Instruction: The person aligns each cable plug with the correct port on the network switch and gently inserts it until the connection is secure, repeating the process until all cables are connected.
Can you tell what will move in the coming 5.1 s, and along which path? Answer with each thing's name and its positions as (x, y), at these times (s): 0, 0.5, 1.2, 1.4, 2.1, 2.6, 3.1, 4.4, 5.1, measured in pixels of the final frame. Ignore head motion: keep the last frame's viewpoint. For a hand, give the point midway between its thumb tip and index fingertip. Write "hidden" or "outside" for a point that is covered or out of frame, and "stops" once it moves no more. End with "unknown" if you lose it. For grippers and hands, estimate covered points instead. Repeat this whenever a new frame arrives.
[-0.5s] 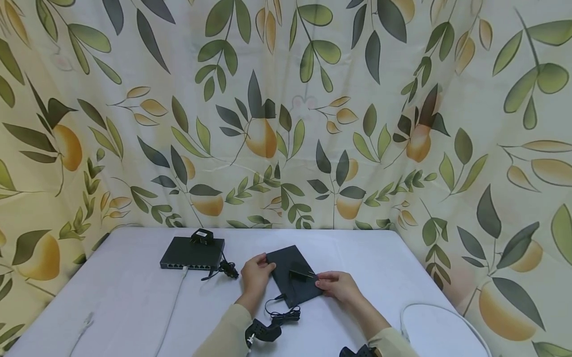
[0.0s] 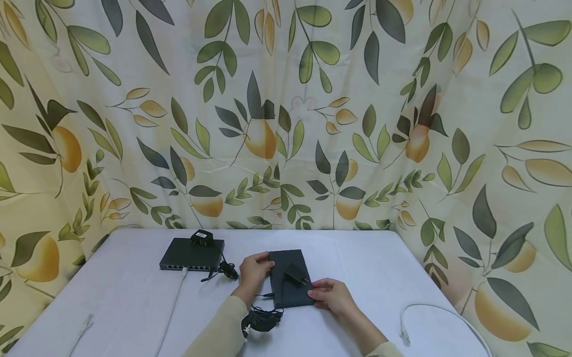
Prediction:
left hand: (282, 257) (280, 254) (280, 255) (280, 254) (280, 265) (282, 264) (287, 265) (291, 299) (286, 301)
right hand: (319, 288) (312, 289) (312, 254) (311, 254) (310, 256) (314, 261) (322, 255) (306, 254) (306, 255)

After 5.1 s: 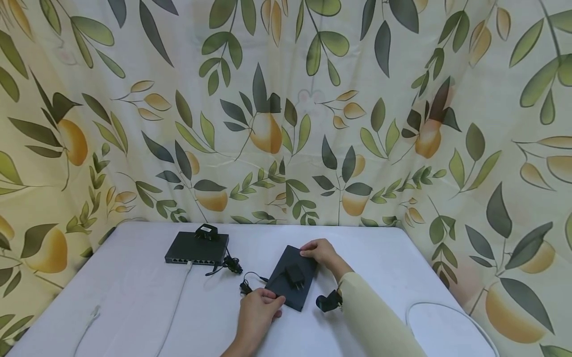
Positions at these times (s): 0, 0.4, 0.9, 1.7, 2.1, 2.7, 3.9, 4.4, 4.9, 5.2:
black network switch with power adapter: (292, 278) (294, 280) (296, 281) (300, 279) (297, 278) (296, 277) (296, 263) stops
left hand: (290, 298) (289, 296) (287, 291) (282, 276) (280, 271) (280, 270) (280, 256) stops
right hand: (311, 251) (318, 255) (326, 261) (334, 273) (333, 278) (332, 276) (341, 267) (400, 286) (415, 324) (418, 328)

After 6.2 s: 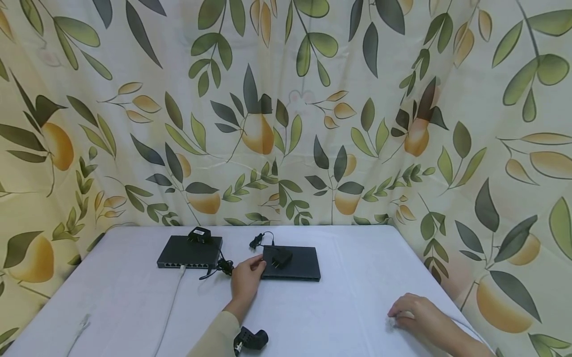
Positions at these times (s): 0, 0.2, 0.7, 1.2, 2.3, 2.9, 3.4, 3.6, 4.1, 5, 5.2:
white ethernet cable: (458, 321) (397, 311) (368, 308) (344, 308) (326, 309) (341, 328) (341, 325) (340, 323) (337, 326) (323, 326) (316, 326)
right hand: (402, 318) (393, 314) (368, 309) (350, 307) (330, 307) (330, 312) (330, 312) (329, 309) (326, 312) (317, 304) (314, 306)

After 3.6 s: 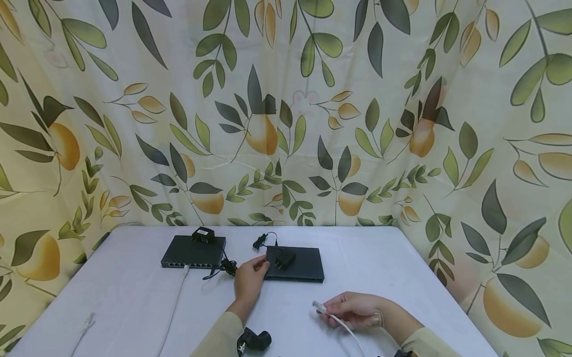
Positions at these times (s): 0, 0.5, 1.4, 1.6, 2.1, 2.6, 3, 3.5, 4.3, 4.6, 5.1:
white ethernet cable: (344, 325) (341, 328) (327, 328) (320, 328) (310, 328) (308, 325) (304, 321) stops
right hand: (333, 311) (330, 314) (321, 306) (318, 307) (313, 303) (309, 298) (307, 292) (306, 289) stops

